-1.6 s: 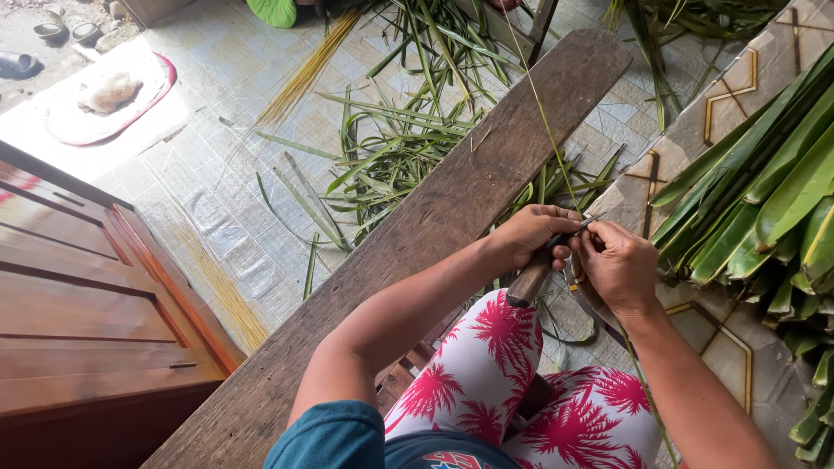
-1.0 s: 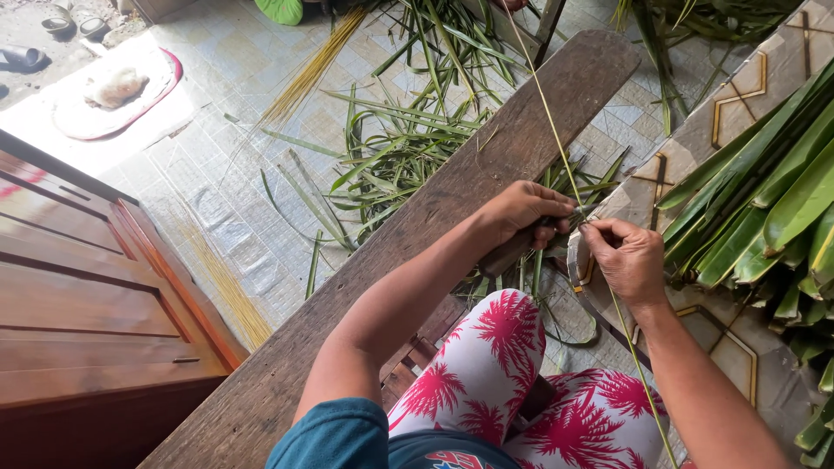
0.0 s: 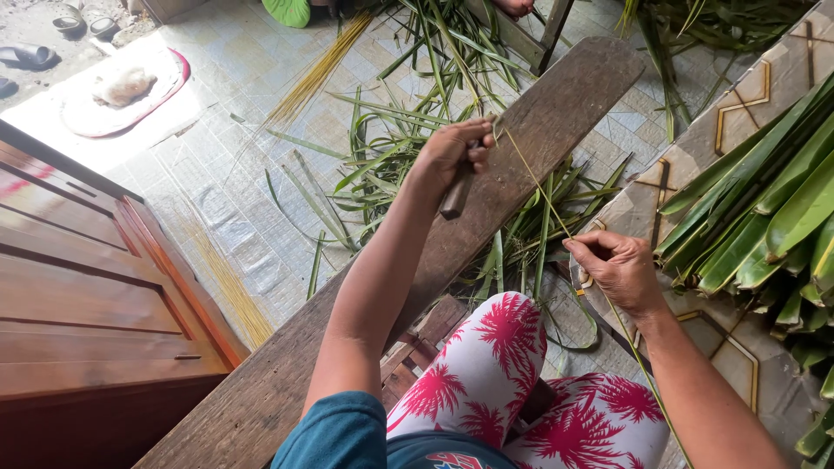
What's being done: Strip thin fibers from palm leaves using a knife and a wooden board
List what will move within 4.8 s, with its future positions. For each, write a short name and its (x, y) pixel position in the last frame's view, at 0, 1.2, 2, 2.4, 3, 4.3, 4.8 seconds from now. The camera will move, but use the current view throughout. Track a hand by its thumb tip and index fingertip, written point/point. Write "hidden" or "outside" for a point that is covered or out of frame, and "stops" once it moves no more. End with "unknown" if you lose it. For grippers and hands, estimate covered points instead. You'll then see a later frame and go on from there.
wooden-handled knife: (467, 176) (498, 201) (531, 232) (481, 185) (437, 159) (457, 168) (522, 235)
thin palm leaf midrib: (566, 232) (579, 224) (589, 221) (574, 228) (572, 228) (571, 234) (587, 222)
left hand: (485, 123)/(490, 115) (527, 158)/(533, 152) (568, 201)/(573, 197) (509, 147)/(516, 140) (451, 106)/(455, 104) (481, 122)/(486, 118) (562, 201)/(567, 197)
right hand: (569, 245)/(571, 245) (581, 234)/(585, 232) (583, 228)/(587, 234) (572, 237)/(576, 239) (574, 238)/(578, 237) (572, 244)/(575, 241) (581, 230)/(588, 230)

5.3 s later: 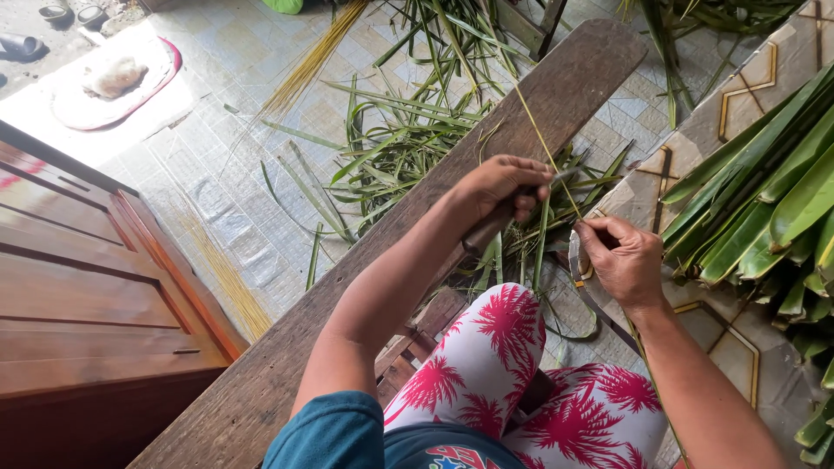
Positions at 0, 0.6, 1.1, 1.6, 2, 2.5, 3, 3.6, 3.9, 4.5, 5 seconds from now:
wooden-handled knife: (513, 211) (449, 170) (480, 197) (536, 239) (519, 219) (480, 182) (453, 167) (533, 238) (519, 225) (477, 190) (540, 244)
thin palm leaf midrib: (579, 218) (563, 228) (590, 214) (585, 212) (582, 218) (576, 220) (596, 228) (580, 207) stops
left hand: (545, 176)/(549, 171) (472, 122)/(476, 119) (517, 143)/(519, 151) (568, 206)/(574, 201) (552, 179)/(558, 176) (507, 134)/(513, 133) (462, 106)/(470, 114) (566, 209)/(573, 203) (556, 190)/(562, 186) (505, 136)/(514, 134) (572, 219)/(578, 214)
right hand: (576, 227)/(581, 226) (564, 236)/(569, 237) (585, 220)/(587, 222) (585, 221)/(586, 223) (583, 223)/(582, 229) (577, 231)/(578, 233) (591, 212)/(585, 226) (581, 215)/(582, 216) (582, 224)/(583, 225) (592, 244)/(590, 243) (588, 234)/(588, 235)

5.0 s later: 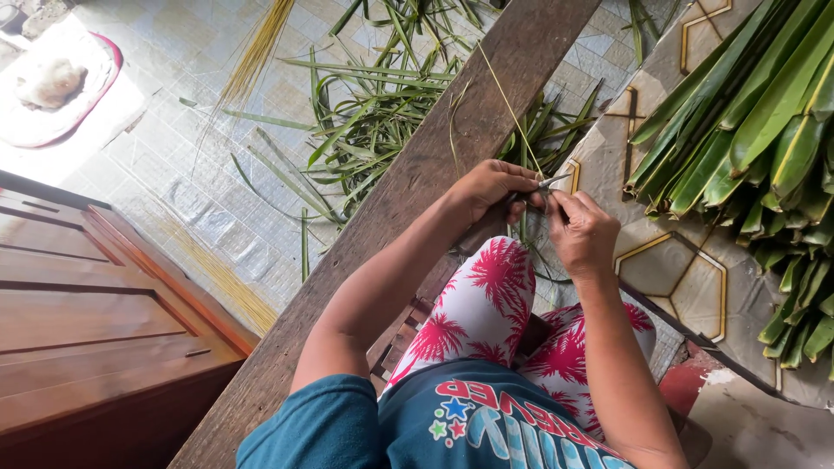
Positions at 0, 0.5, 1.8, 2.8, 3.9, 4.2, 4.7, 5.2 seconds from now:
wooden-handled knife: (508, 208) (487, 175) (488, 174) (462, 147) (518, 196) (476, 162) (473, 165) (514, 200)
thin palm leaf midrib: (538, 173) (530, 147) (559, 146) (534, 157) (549, 136) (546, 152) (545, 153) (542, 136)
left hand: (533, 182)/(538, 177) (516, 141)/(521, 138) (522, 131)/(528, 129) (489, 98)/(494, 97) (549, 166)/(554, 163) (507, 114)/(514, 108) (501, 111)/(509, 114) (543, 165)/(549, 161)
right hand: (548, 195)/(548, 196) (549, 195)/(548, 195) (566, 186)/(559, 194) (558, 206)/(552, 214) (580, 189)/(570, 201) (574, 192)/(562, 206) (573, 193)/(566, 191) (565, 195)/(568, 193)

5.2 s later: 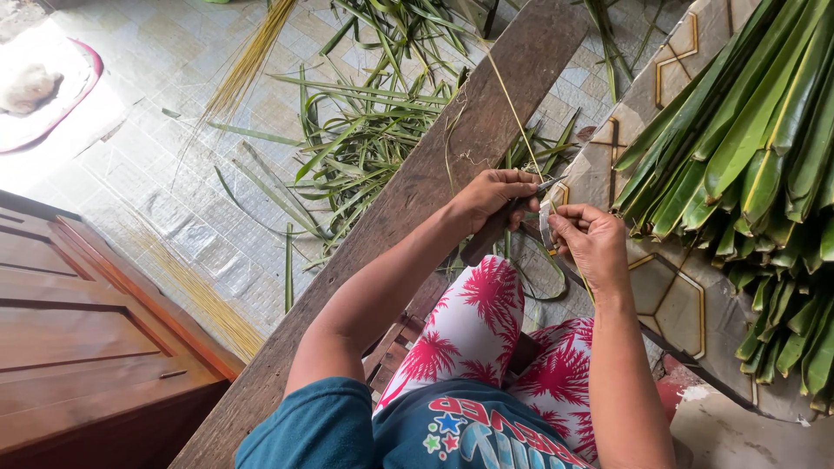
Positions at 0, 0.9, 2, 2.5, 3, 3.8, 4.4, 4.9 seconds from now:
wooden-handled knife: (504, 219) (496, 216) (509, 224) (493, 213) (487, 212) (456, 175) (408, 155) (475, 178)
thin palm leaf midrib: (533, 159) (526, 157) (534, 152) (530, 157) (529, 157) (531, 179) (612, 211) (599, 151)
left hand: (533, 187)/(538, 183) (527, 184)/(530, 179) (539, 195)/(546, 189) (524, 173)/(528, 169) (520, 172)/(523, 169) (480, 129)/(483, 128) (413, 102)/(418, 98) (490, 177)/(484, 186)
right hand: (554, 216)/(557, 214) (557, 213)/(551, 217) (563, 198)/(555, 206) (557, 202)/(552, 210) (560, 202)/(553, 209) (603, 258)/(590, 263) (667, 299)/(653, 299) (629, 263)/(619, 265)

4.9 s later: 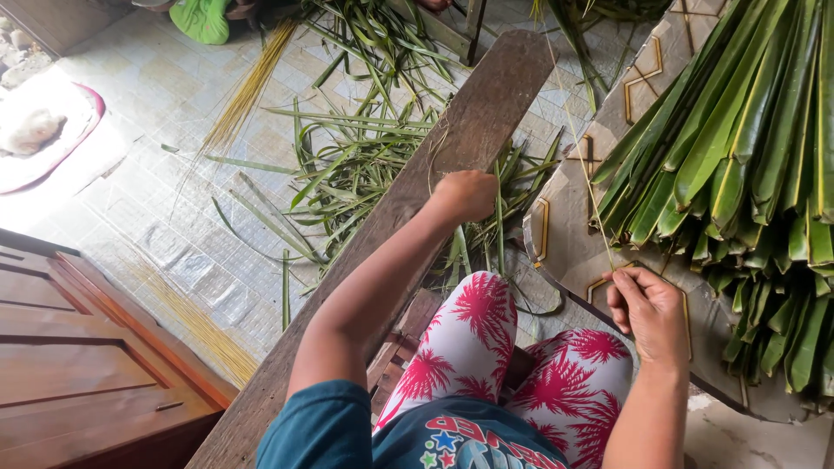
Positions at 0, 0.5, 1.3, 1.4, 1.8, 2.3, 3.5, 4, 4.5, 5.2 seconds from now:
wooden-handled knife: (467, 198) (487, 176) (504, 233) (512, 248) (493, 235) (488, 234) (502, 236) (499, 236) (501, 235) (493, 234)
thin palm leaf midrib: (582, 169) (597, 180) (585, 193) (554, 151) (521, 161) (511, 151) (530, 171) (520, 176) stops
left hand: (480, 197)/(475, 206) (524, 184)/(520, 188) (545, 202)/(553, 204) (547, 220)/(557, 215) (518, 198)/(528, 187) (506, 194)/(515, 185) (522, 214)/(534, 207) (523, 210)/(529, 207) (524, 211)/(527, 212) (521, 212)/(523, 212)
right hand: (617, 277)/(608, 279) (620, 269)/(609, 273) (602, 250)/(591, 253) (585, 246)/(575, 248) (564, 267)/(552, 268) (569, 264)/(555, 265) (545, 220)/(539, 226) (535, 223)/(529, 231) stops

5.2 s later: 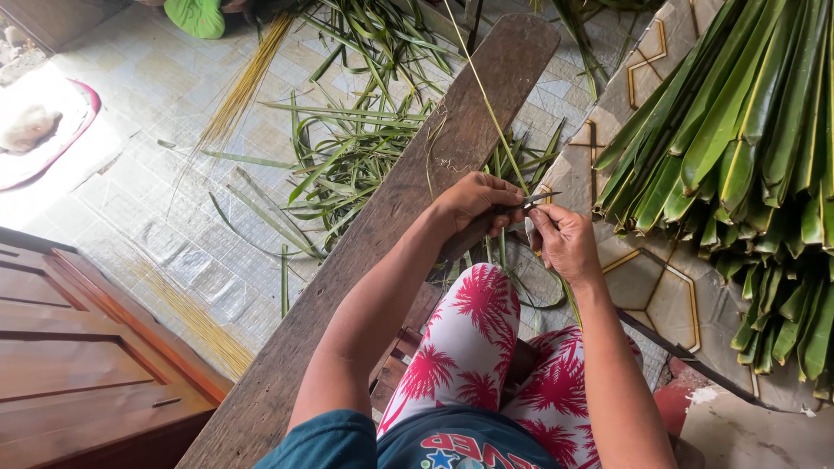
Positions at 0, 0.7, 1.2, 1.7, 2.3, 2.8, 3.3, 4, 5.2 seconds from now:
wooden-handled knife: (490, 221) (471, 213) (422, 170) (489, 227) (419, 171) (479, 210) (496, 223) (493, 229) (442, 185)
thin palm leaf midrib: (512, 159) (505, 157) (494, 183) (508, 162) (491, 179) (527, 156) (522, 159) (524, 160) (517, 161)
left hand: (518, 199)/(521, 199) (504, 183)/(508, 182) (437, 128)/(441, 123) (518, 203)/(523, 199) (435, 129)/(441, 124) (505, 176)/(511, 173) (520, 198)/(526, 192) (522, 199)/(528, 195) (463, 142)/(469, 133)

